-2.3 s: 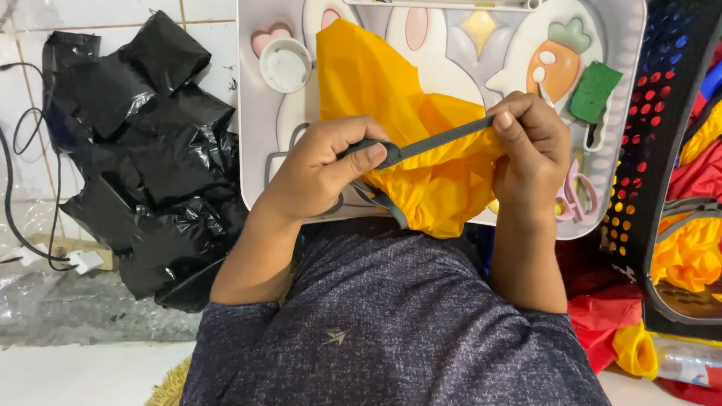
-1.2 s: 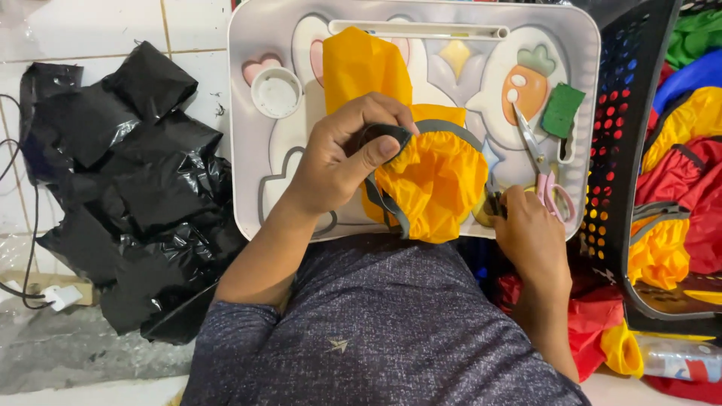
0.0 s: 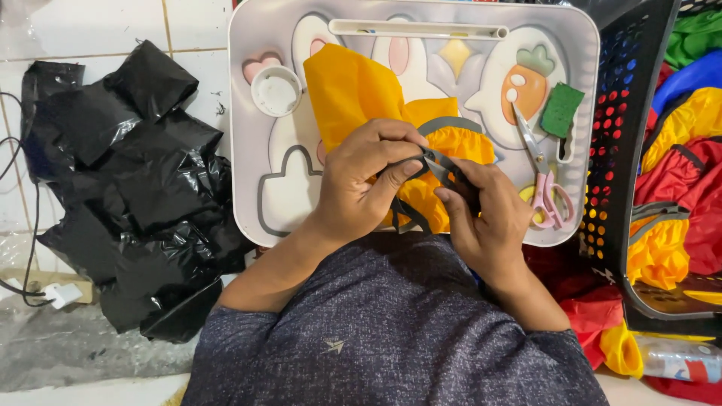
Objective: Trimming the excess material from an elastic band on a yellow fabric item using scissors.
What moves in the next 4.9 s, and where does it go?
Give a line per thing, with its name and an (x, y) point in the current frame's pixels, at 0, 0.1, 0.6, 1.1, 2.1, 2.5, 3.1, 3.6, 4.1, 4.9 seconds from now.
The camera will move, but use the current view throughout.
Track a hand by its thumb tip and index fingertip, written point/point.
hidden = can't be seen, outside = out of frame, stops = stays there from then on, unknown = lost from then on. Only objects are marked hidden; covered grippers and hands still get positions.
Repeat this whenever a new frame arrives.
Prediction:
yellow fabric cover with gray elastic trim: (395, 122) (395, 121) (401, 121) (402, 122) (405, 124) (409, 134) (417, 132) (419, 133) (418, 133) (423, 138)
black thread snips: (451, 176) (456, 177) (467, 174) (472, 173) (474, 170) (494, 165) (460, 178) (463, 177) (466, 175) (487, 165)
right hand: (440, 183)/(454, 157) (441, 185)/(452, 161) (439, 184)/(453, 163) (440, 187)/(453, 164) (444, 185)/(452, 168) (465, 187)/(469, 168) (426, 188)/(442, 169) (427, 184)/(443, 167) (429, 182)/(445, 159) (434, 178)/(445, 157)

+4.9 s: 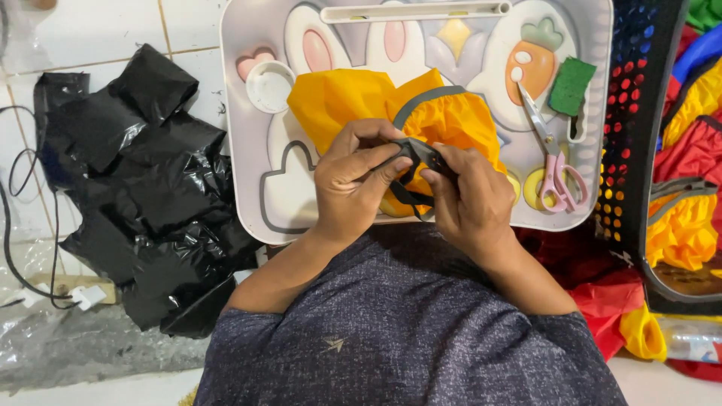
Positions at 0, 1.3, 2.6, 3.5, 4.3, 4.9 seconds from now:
yellow fabric cover with gray elastic trim: (411, 126) (462, 140) (463, 148) (433, 149) (438, 153) (418, 153)
black thread snips: (434, 161) (558, 201) (550, 210) (539, 198) stops
pink-handled scissors: (551, 147) (551, 147) (551, 147) (545, 150) (534, 175) (458, 154)
left hand: (413, 160)/(409, 152) (468, 83)/(466, 96) (474, 92)/(463, 101) (434, 117)/(417, 112) (435, 122)/(414, 116) (419, 113)/(411, 121)
right hand: (426, 167)/(437, 145) (488, 175)/(503, 160) (489, 176)/(503, 164) (549, 198)/(561, 179) (496, 231)/(520, 201) (453, 192)/(474, 177)

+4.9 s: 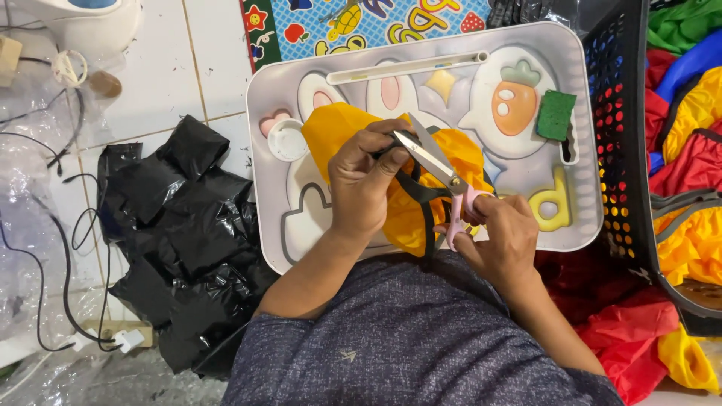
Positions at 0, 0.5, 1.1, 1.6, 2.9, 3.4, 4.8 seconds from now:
pink-handled scissors: (456, 185) (466, 181) (480, 181) (482, 185) (484, 190) (486, 190) (544, 162)
left hand: (405, 150)/(399, 157) (405, 146)/(401, 153) (409, 166)/(405, 161) (411, 170)/(408, 168) (410, 175)/(411, 170) (412, 176)/(410, 172) (399, 164)/(382, 161)
right hand: (454, 219)/(470, 203) (472, 216)/(478, 204) (487, 220)/(514, 203) (494, 219)/(522, 207) (523, 235)/(525, 208) (532, 233)/(529, 207) (546, 220)/(566, 208)

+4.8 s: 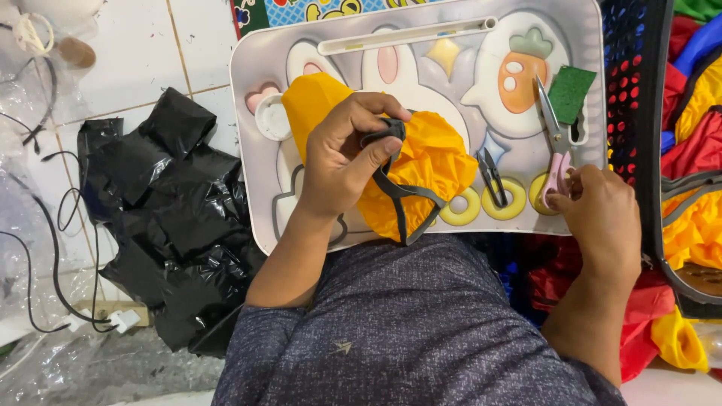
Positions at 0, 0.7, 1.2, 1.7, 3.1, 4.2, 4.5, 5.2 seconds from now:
black thread snips: (492, 178) (493, 177) (471, 171) (429, 173) (427, 168) (431, 168) stops
left hand: (400, 146)/(382, 143) (406, 149)/(388, 129) (407, 154)/(398, 133) (404, 158)/(394, 145) (412, 160)/(401, 148) stops
right hand: (554, 200)/(575, 188) (484, 189)/(496, 172) (461, 187)/(477, 158) (427, 182)/(439, 154) (435, 176)/(443, 148) (435, 172)/(444, 149) (433, 176)/(445, 151) (442, 177)/(452, 152)

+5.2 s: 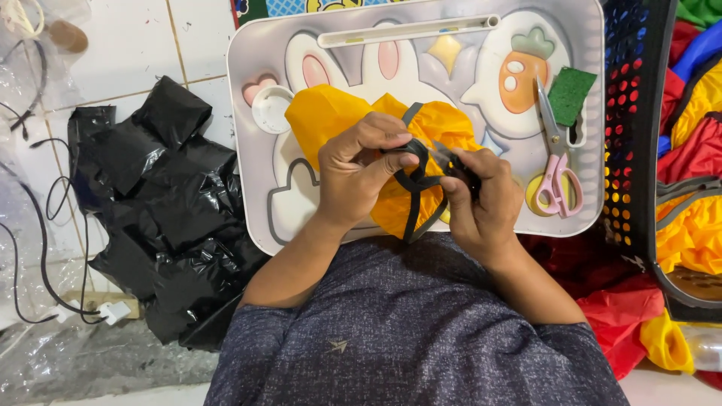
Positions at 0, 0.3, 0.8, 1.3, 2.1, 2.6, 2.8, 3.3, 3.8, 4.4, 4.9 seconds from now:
yellow fabric cover with gray elastic trim: (395, 160) (395, 160) (395, 160) (395, 159) (379, 147) (383, 151) (386, 162) (391, 166) (383, 163) (389, 161) (384, 157)
black thread snips: (457, 169) (447, 167) (456, 169) (506, 165) (492, 128) (487, 151) (479, 109) (509, 97) (444, 196) (462, 141) (443, 168)
left hand: (418, 156)/(410, 143) (418, 157)/(411, 142) (417, 158)/(412, 141) (404, 133)/(406, 116) (407, 143)/(417, 124) (395, 144)/(406, 139) (401, 169)/(419, 168) (390, 160)/(384, 160) (396, 159)/(396, 177) (406, 167)/(404, 165) (405, 159)/(400, 159)
right hand: (448, 173)/(459, 147) (441, 170)/(451, 150) (450, 171)/(460, 151) (456, 166)/(468, 138) (435, 141)/(443, 117) (454, 147)/(459, 120) (436, 134)/(434, 111) (494, 113)/(472, 99) (410, 173)/(409, 147) (419, 140)/(417, 129) (439, 180)/(442, 144)

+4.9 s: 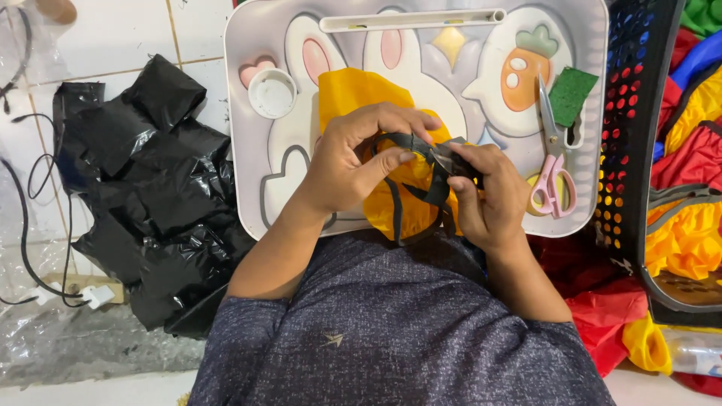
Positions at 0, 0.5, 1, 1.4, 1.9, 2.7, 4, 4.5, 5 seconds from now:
yellow fabric cover with gray elastic trim: (397, 149) (398, 149) (396, 148) (396, 149) (396, 149) (396, 153) (400, 143) (400, 139) (397, 124)
black thread snips: (455, 164) (445, 168) (449, 169) (445, 169) (444, 168) (474, 165) (535, 129) (532, 139) (449, 186)
left hand: (420, 152)/(414, 152) (425, 150)/(426, 150) (425, 145)/(431, 144) (425, 148)/(429, 149) (427, 148)/(431, 151) (424, 158)/(422, 158) (366, 142)/(375, 160) (380, 142)/(388, 145) (385, 139)/(383, 145)
right hand: (450, 176)/(454, 139) (440, 179)/(444, 146) (445, 179)/(449, 144) (439, 179)/(444, 146) (438, 177)/(440, 145) (473, 173)/(471, 145) (500, 138)/(495, 144) (510, 122)/(486, 106) (444, 134)/(441, 142)

